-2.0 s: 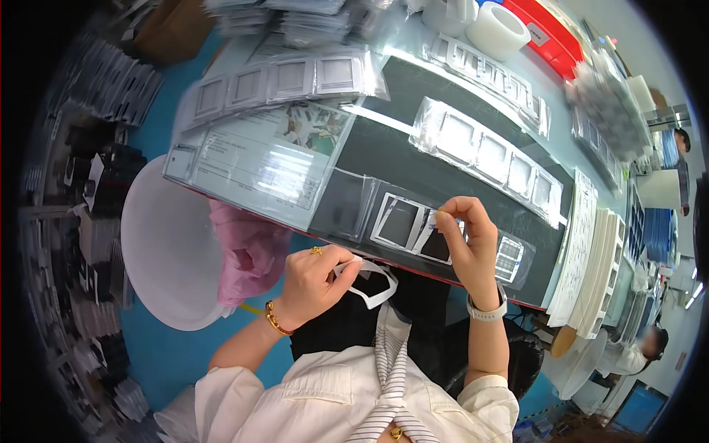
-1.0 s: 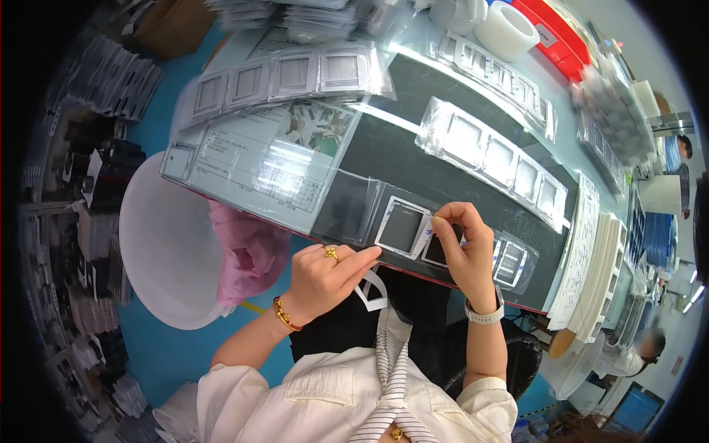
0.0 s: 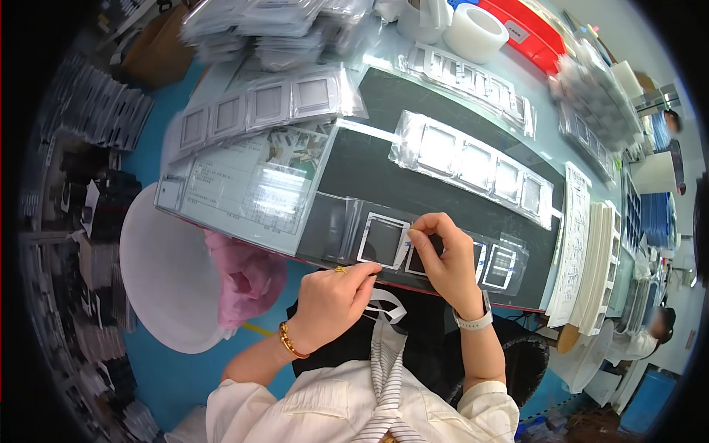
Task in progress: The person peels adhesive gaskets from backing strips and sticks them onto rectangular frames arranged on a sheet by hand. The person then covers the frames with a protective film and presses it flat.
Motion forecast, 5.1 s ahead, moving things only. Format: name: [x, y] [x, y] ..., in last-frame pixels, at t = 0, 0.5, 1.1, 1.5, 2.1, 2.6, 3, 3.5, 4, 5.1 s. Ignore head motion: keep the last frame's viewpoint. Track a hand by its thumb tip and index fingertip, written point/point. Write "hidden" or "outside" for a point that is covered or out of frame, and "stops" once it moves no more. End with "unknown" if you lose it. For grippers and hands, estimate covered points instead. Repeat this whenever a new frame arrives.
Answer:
white gasket backing strip: [385, 306] [390, 307] [374, 296] [372, 297] [367, 291] [378, 284] [385, 322] [506, 350] hidden hidden
transparent protective film: [259, 213] [259, 213] [259, 213] [259, 213] [259, 213] [259, 213] [259, 213] [259, 213] [257, 199] [471, 234]
left hand: [368, 278]/[377, 270] [377, 286]/[394, 274] [349, 266]/[360, 247] [351, 258]/[363, 240] [356, 244]/[370, 216] [363, 244]/[387, 219] [370, 295]/[395, 269] [280, 266]/[276, 262] [169, 196]/[168, 199] [343, 244]/[341, 222]
right hand: [412, 234]/[416, 230] [412, 239]/[418, 234] [412, 228]/[419, 224] [411, 226]/[419, 224] [414, 224]/[417, 224] [417, 219]/[429, 209] [403, 281]/[416, 269] [512, 347]/[518, 346] [504, 360]/[505, 357] [601, 273]/[611, 270]

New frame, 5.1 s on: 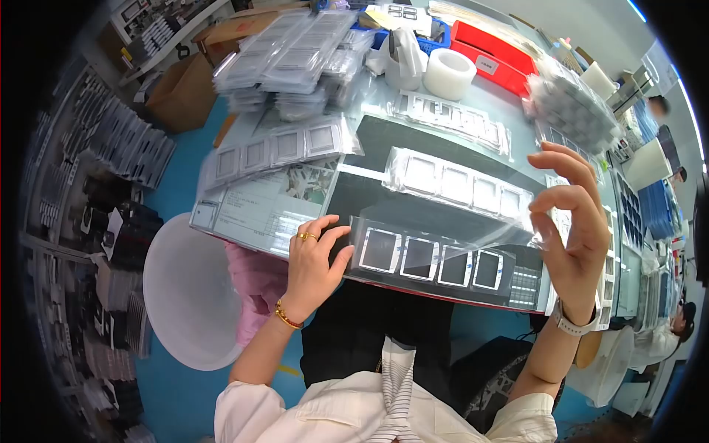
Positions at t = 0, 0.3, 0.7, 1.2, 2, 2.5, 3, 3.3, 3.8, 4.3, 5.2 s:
clear sheet with four frames: [436, 261] [436, 261] [436, 261] [436, 261] [436, 261] [436, 261] [427, 258] [428, 260] [471, 186] [468, 191] [468, 191]
white rectangular adhesive gasket: [380, 250] [380, 250] [380, 250] [380, 250] [380, 250] [380, 250] [372, 245] [382, 248] [425, 170] stops
transparent protective film: [445, 230] [454, 240] [453, 244] [430, 254] [428, 259] [424, 258] [425, 257] [425, 260] [469, 186] [466, 191] [466, 191]
left hand: [347, 250]/[345, 232] [354, 246]/[344, 214] [358, 243]/[351, 206] [342, 239]/[351, 225] [414, 262]/[427, 236] [363, 260]/[354, 216] [346, 228]/[340, 222] [352, 254]/[343, 216] [406, 171]/[396, 182] [407, 170]/[391, 181] [398, 171]/[407, 155]
right hand: [538, 220]/[538, 210] [556, 225]/[557, 217] [552, 227]/[551, 220] [526, 243]/[525, 235] [461, 264]/[458, 236] [465, 280]/[495, 243] [486, 288]/[505, 253] [486, 289]/[516, 254] [537, 211]/[536, 218] [527, 208]/[528, 218] [530, 210]/[540, 201]

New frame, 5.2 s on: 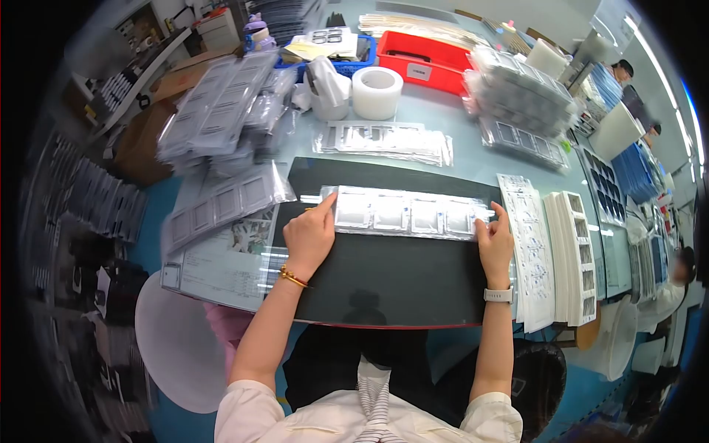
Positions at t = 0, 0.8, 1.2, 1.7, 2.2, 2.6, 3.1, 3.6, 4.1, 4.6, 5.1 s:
clear sheet with four frames: hidden [228, 203] [294, 277] [323, 289] [340, 295] [371, 316] [389, 306] [390, 296] [394, 337] [354, 285] [362, 292]
clear sheet with four frames: hidden [228, 199] [306, 247] [310, 262] [316, 276] [313, 279] [261, 272] [216, 204] [224, 205] stops
left hand: [328, 211]/[335, 192] [247, 216]/[248, 203] [332, 287]/[336, 269] [315, 282]/[307, 260] [298, 278]/[282, 269] [266, 316]/[263, 317] [210, 282]/[210, 276] [196, 210]/[186, 197] [351, 353]/[353, 344] [303, 275]/[294, 254] [435, 318]/[447, 300]
right hand: [479, 220]/[490, 207] [441, 289]/[439, 286] [434, 295]/[434, 290] [402, 286]/[417, 265] [398, 276]/[401, 276] [415, 282]/[415, 281] [418, 280]/[417, 279] [409, 284]/[415, 270] [488, 296]/[491, 296] [444, 305]/[454, 285] [454, 321]/[463, 297]

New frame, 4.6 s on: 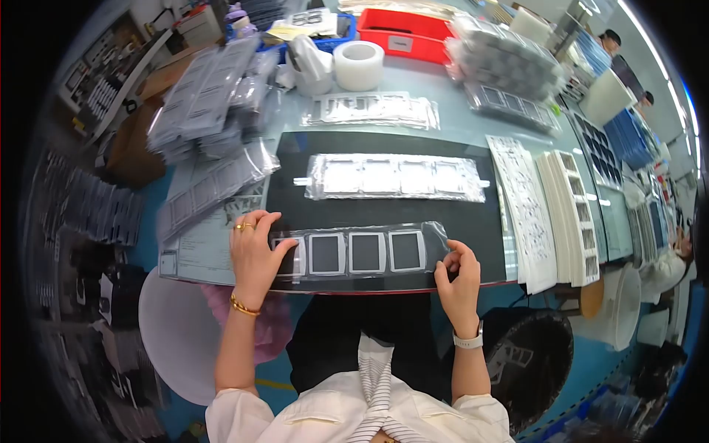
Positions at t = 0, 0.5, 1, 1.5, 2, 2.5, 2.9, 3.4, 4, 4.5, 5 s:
clear sheet with four frames: [348, 251] [360, 257] [365, 257] [364, 257] [366, 260] [362, 260] [364, 258] stops
transparent protective film: [348, 249] [360, 255] [369, 255] [370, 256] [369, 251] [341, 252] [234, 260] [234, 260] hidden hidden hidden
left hand: [295, 243]/[285, 223] [433, 280]/[444, 260] [445, 283]/[450, 276] [444, 282]/[447, 278] [408, 229]/[415, 230] [376, 234]/[383, 234] [172, 267]/[175, 261] [157, 270]/[160, 266] [124, 276]/[123, 257] [157, 246]/[164, 230] [422, 289]/[435, 280]
right hand: [442, 265]/[449, 243] [453, 281]/[460, 255] [457, 284]/[466, 263] [454, 283]/[460, 282] [460, 280]/[462, 280] [451, 250]/[460, 255] [454, 250]/[464, 254] [454, 250]/[465, 251] [525, 241]/[531, 237] [534, 239]/[538, 238] [546, 227]/[539, 234]

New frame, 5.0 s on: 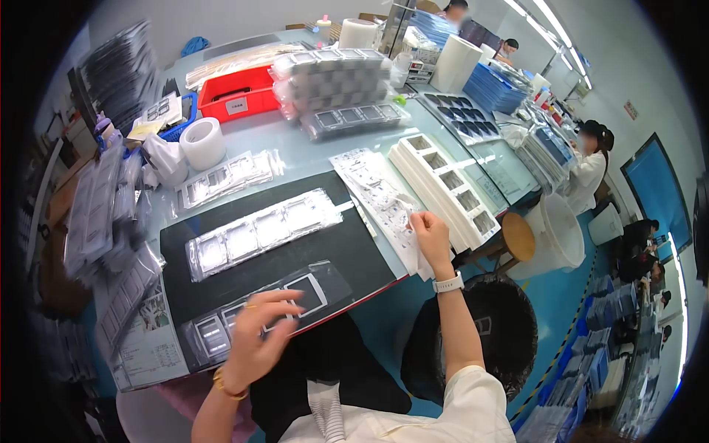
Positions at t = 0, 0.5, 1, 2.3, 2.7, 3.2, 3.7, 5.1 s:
white gasket backing strip: [379, 200] [405, 206] [391, 271] [373, 361] [348, 368] [349, 388] [315, 373] [306, 367]
white gasket backing strip: hidden hidden [384, 277] [378, 358] [357, 348] [402, 176] [384, 206] [384, 206]
left hand: [287, 325]/[294, 313] [395, 252]/[397, 229] [400, 236]/[413, 256] [345, 361]/[370, 347] [351, 397]/[349, 396] [330, 394]/[335, 388] [312, 366]/[313, 361] [295, 347]/[301, 347]
right hand: [413, 214]/[411, 223] [449, 204]/[440, 219] [466, 313]/[468, 310] [386, 321]/[381, 319] [388, 333]/[388, 328] [437, 207]/[438, 204] [337, 345]/[341, 341] [334, 328]/[330, 326]

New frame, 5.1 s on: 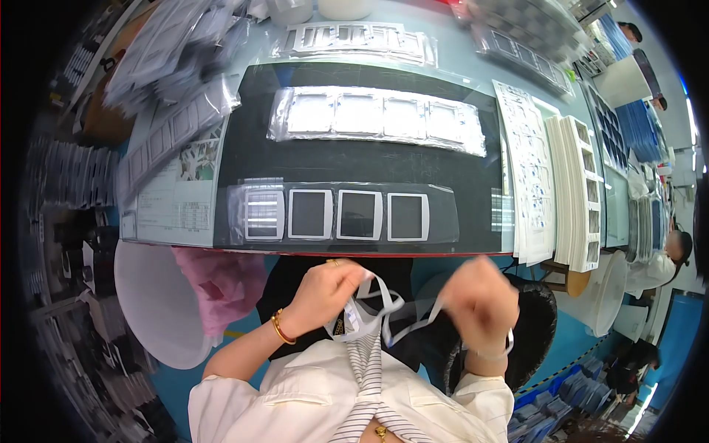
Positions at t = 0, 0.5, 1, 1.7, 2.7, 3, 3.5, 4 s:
white gasket backing strip: [366, 305] [357, 289] [362, 289] [364, 287] [378, 286] [379, 290] [394, 286] [380, 273]
white rectangular adhesive gasket: [414, 321] [411, 219] stops
left hand: [362, 273]/[366, 273] [380, 261]/[384, 250] [382, 259]/[389, 247] [381, 257]/[391, 241] [408, 259]/[415, 243] [417, 263]/[424, 244] [408, 265]/[410, 241] [390, 235]/[387, 213]
right hand: [441, 291]/[444, 291] [433, 204]/[435, 203] [431, 205]/[434, 204] [431, 205]/[433, 204] [431, 206]/[434, 203] [432, 208]/[434, 204] [432, 203]/[435, 198] [431, 201]/[434, 197]

